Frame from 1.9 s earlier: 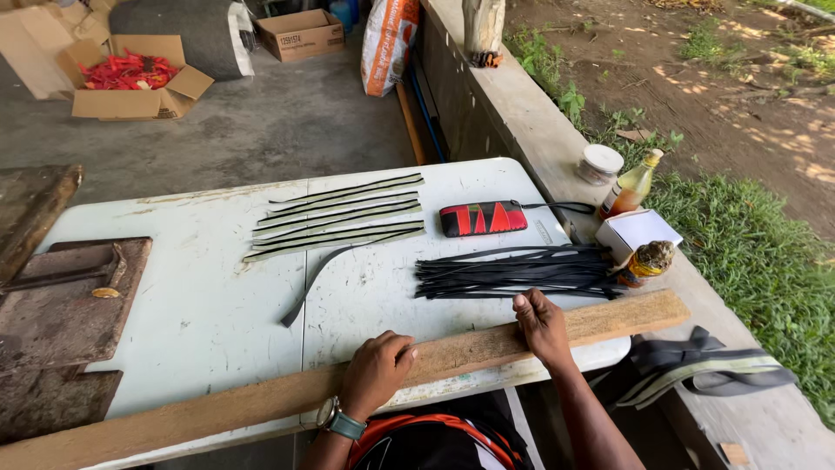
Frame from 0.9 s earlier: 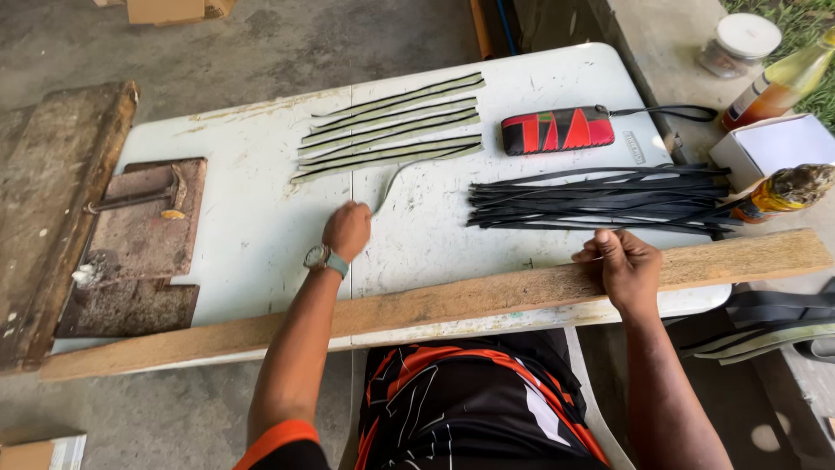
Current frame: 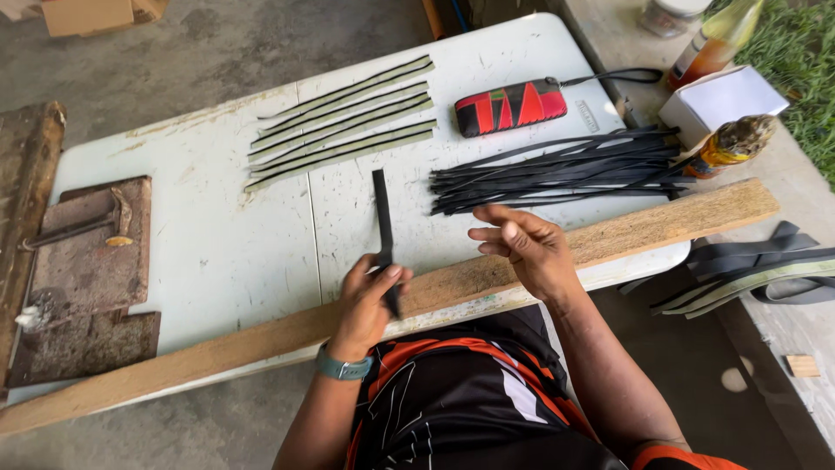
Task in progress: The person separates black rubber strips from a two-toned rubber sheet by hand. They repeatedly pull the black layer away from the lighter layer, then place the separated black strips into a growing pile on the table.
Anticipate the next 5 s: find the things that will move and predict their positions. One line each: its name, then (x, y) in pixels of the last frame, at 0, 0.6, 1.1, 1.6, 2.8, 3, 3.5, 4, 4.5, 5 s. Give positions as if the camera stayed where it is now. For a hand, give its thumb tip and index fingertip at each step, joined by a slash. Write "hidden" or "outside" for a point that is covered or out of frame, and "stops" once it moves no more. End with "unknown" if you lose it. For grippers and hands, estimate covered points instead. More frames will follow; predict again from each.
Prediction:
black and pale green rubber strip: (386, 239) (443, 256) (447, 272) (522, 277) (478, 264) (475, 269) (520, 247) stops
left hand: (393, 267)/(393, 261) (434, 241)/(433, 231) (300, 248)/(285, 227) (378, 313)/(379, 298) (367, 297)/(357, 297) (365, 303)/(344, 288) (470, 263)/(470, 247) (540, 229)/(539, 214) (511, 235)/(511, 220) (504, 250)/(503, 241)
right hand: (506, 230)/(494, 224) (450, 284)/(466, 251) (549, 321)/(543, 297) (608, 256)/(603, 236) (591, 254)/(590, 232) (628, 220)/(627, 215) (638, 254)/(559, 206) (560, 281)/(550, 203) (507, 302)/(522, 215) (514, 333)/(516, 247)

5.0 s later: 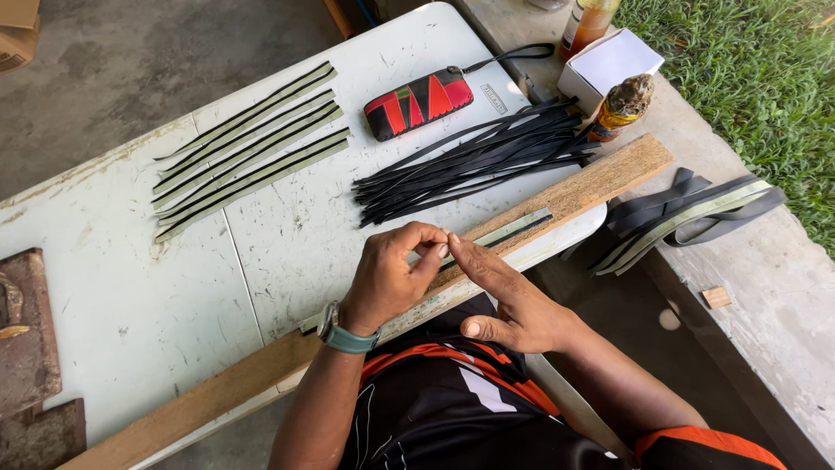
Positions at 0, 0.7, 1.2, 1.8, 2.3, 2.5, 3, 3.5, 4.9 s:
black and pale green rubber strip: (441, 265) (441, 265) (431, 275) (437, 264) (435, 263) (430, 273) (403, 288) (406, 286) (485, 243)
left hand: (443, 245)/(440, 237) (491, 317)/(470, 334) (530, 237)/(526, 219) (521, 242)/(527, 233) (519, 244)/(525, 234) (521, 246)/(521, 238) (494, 257)/(501, 248) (499, 253)/(497, 250) (466, 266)/(471, 259)
right hand: (468, 333)/(455, 239) (542, 255)/(474, 226) (547, 227)/(543, 208) (550, 232)/(542, 223) (547, 240)/(540, 224) (571, 242)/(542, 209) (560, 264)/(529, 227) (545, 266)/(515, 236) (516, 273)/(488, 246)

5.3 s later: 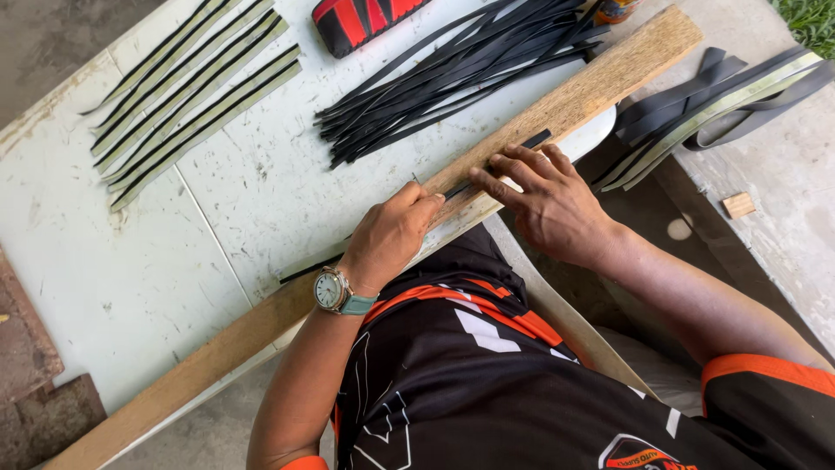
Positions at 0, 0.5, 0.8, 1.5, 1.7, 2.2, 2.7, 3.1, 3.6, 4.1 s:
black and pale green rubber strip: (447, 195) (447, 192) (442, 194) (421, 210) (419, 215) (433, 204) (484, 160) (472, 175) (463, 177) (472, 169)
left hand: (429, 211)/(439, 197) (428, 207)/(429, 211) (421, 213)/(432, 200) (401, 226)/(410, 217) (401, 230)/(407, 222) (400, 235)/(409, 220) (469, 172)/(477, 159) (453, 190)/(460, 174) (441, 199)/(449, 181) (444, 202)/(445, 188)
right hand: (502, 208)/(472, 169) (495, 210)/(462, 174) (508, 207)/(462, 172) (473, 231)/(432, 196) (457, 238)/(418, 208) (564, 154)/(539, 129) (609, 81)/(622, 12) (508, 199)/(474, 158) (505, 197)/(472, 164) (492, 203)/(459, 173)

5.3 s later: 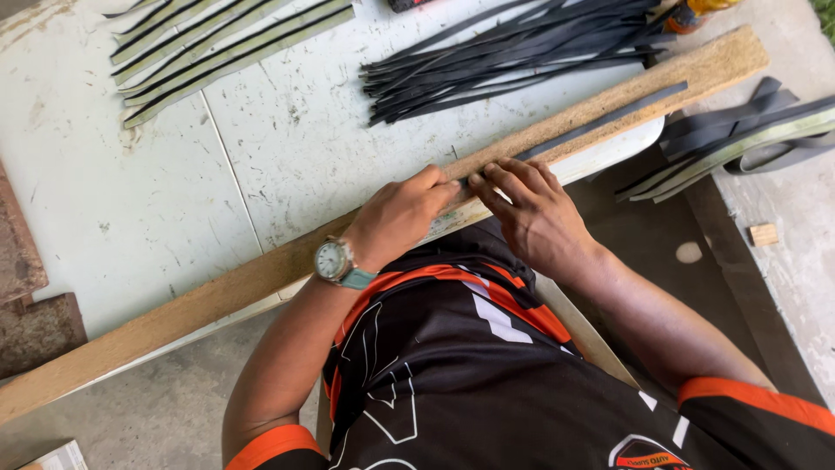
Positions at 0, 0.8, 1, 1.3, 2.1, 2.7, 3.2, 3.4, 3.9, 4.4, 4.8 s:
black and pale green rubber strip: (522, 157) (523, 158) (524, 154) (518, 161) (526, 148) (532, 124) (560, 130) (558, 138) (565, 136) (563, 126) (555, 130)
left hand: (442, 197)/(452, 188) (424, 204)/(436, 194) (423, 203)/(435, 193) (397, 215)/(412, 201) (392, 208)/(407, 195) (406, 203)/(414, 181) (400, 207)/(406, 192) (393, 213)/(400, 202) (390, 213)/(398, 206) (376, 232)/(375, 208) (406, 236)/(391, 196)
right hand: (503, 209)/(473, 171) (486, 220)/(454, 182) (481, 224)/(450, 181) (473, 223)/(441, 190) (493, 210)/(456, 166) (713, 85)/(686, 23) (487, 193)/(445, 157) (466, 220)/(422, 189) (456, 223)/(412, 198) (442, 222)/(411, 185) (432, 221)/(405, 184)

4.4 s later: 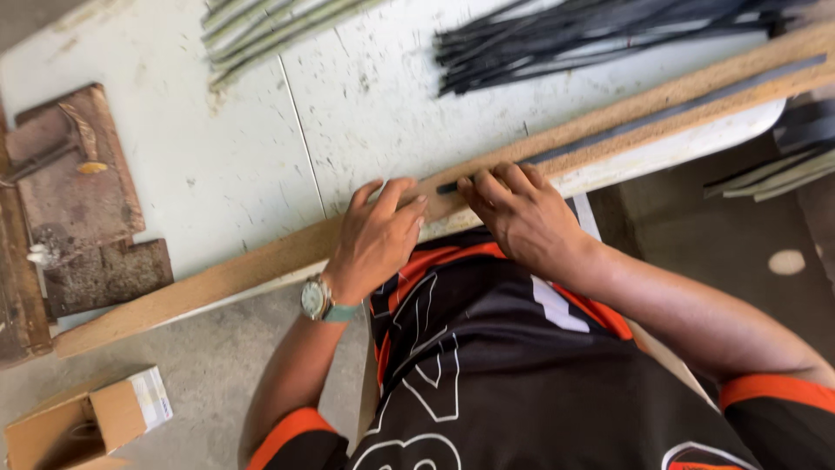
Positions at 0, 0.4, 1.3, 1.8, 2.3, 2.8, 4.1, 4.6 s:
black and pale green rubber strip: (626, 127) (617, 131) (602, 136) (600, 128) (601, 151) (617, 132) (607, 134) (579, 150)
left hand: (423, 221)/(424, 198) (452, 229)/(441, 188) (445, 228)/(438, 182) (441, 229)/(436, 181) (546, 205)/(542, 173) (519, 220)/(506, 162) (443, 235)/(429, 178) (443, 215)/(435, 192)
right hand: (489, 217)/(462, 178) (480, 216)/(456, 177) (525, 195)/(521, 148) (750, 103)/(745, 59) (602, 184)/(614, 131) (582, 185)/(583, 135) (574, 180)/(573, 137) (758, 111)/(761, 80)

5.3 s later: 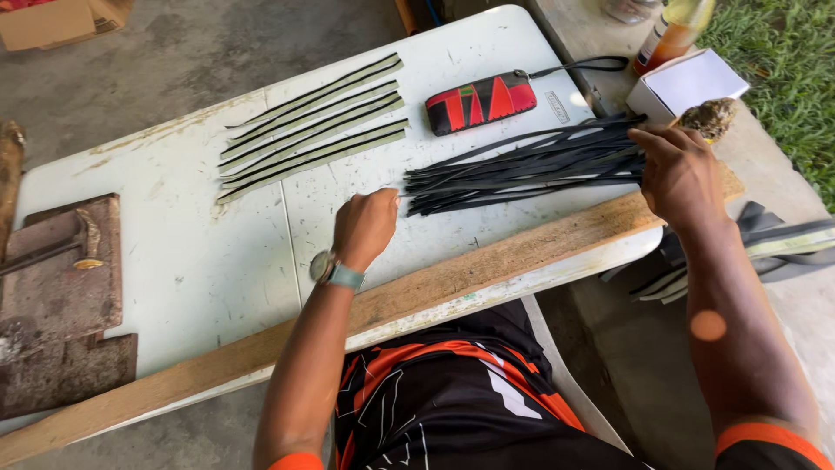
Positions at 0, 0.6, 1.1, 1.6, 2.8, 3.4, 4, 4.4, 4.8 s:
black and pale green rubber strip: (311, 161) (311, 161) (306, 141) (351, 188) (435, 264) stops
left hand: (400, 200)/(398, 190) (376, 244)/(364, 219) (364, 227)/(358, 206) (363, 200)/(352, 167) (323, 304)/(325, 303) (304, 309)/(295, 309) (530, 261)/(526, 246) (541, 257)/(538, 236) (543, 251)/(541, 229)
right hand: (647, 155)/(630, 140) (428, 133)/(402, 116) (420, 135)/(400, 121) (402, 167)/(397, 164) (548, 227)/(544, 220) (553, 224)/(548, 217) (560, 233)/(557, 223) (574, 232)/(569, 212) (579, 222)/(574, 213)

